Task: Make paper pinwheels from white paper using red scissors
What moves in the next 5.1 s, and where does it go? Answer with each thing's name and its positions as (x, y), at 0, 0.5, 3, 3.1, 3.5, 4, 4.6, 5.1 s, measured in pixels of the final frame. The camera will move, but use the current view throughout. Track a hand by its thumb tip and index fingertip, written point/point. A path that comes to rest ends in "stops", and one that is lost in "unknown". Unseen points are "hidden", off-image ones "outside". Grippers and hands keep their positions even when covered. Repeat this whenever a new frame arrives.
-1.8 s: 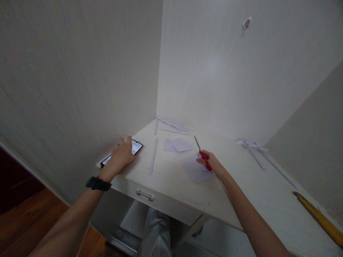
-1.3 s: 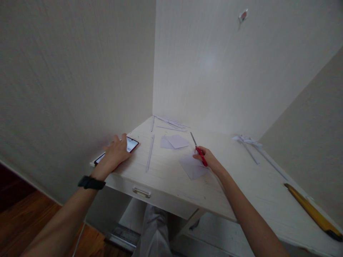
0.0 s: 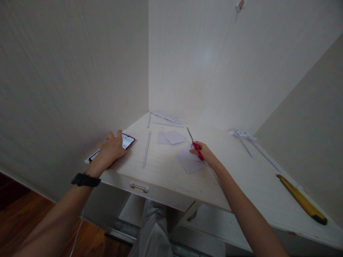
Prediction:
red-handled scissors: (195, 145) (195, 145) hidden hidden (186, 147) (185, 147) (185, 146) (177, 150)
white paper square with diagonal cuts: (191, 161) (191, 161) (191, 161) (191, 161) (191, 161) (191, 161) (191, 161) (165, 154)
left hand: (126, 148)/(121, 134) (126, 148)/(121, 134) (127, 149)/(118, 130) (127, 150)/(118, 131) (126, 150)/(119, 131) (127, 149)/(118, 131) (132, 144)/(124, 129) (171, 169)/(171, 162)

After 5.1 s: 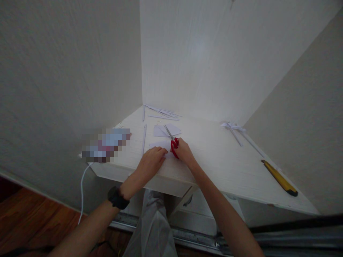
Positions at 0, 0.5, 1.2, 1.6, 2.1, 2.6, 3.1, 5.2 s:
red-handled scissors: (173, 141) (175, 139) (200, 137) (200, 197) outside hidden outside outside
white paper square with diagonal cuts: (161, 146) (163, 148) (168, 151) (145, 220) outside outside outside hidden
left hand: (168, 159)/(168, 153) (170, 164)/(170, 160) (163, 148)/(158, 135) (144, 219)/(139, 207) outside unknown
right hand: (171, 144)/(173, 141) (171, 139)/(172, 136) (180, 146)/(191, 142) (163, 226)/(183, 205) unknown

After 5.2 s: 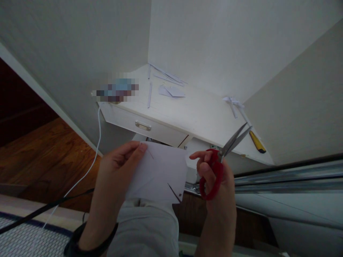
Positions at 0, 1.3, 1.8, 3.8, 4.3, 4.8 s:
red-handled scissors: (220, 156) (217, 164) (232, 172) (217, 153) (210, 126) (204, 121)
white paper square with diagonal cuts: hidden (173, 181) (182, 169) (169, 182) (163, 180) (169, 156)
right hand: (198, 161)/(205, 163) (195, 166)/(205, 169) (207, 164)/(216, 171) (213, 152)/(211, 152) (211, 124)/(213, 122) (205, 120)/(206, 117)

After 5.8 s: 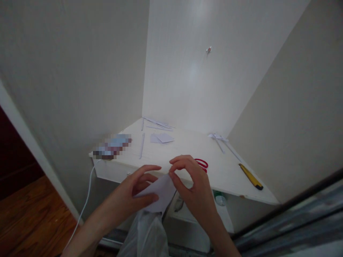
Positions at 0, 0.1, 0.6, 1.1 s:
white paper square with diagonal cuts: (161, 193) (164, 210) hidden hidden
left hand: (160, 194)/(161, 170) (161, 210)/(162, 182) unknown
right hand: (173, 171)/(171, 175) (178, 178)/(176, 183) unknown

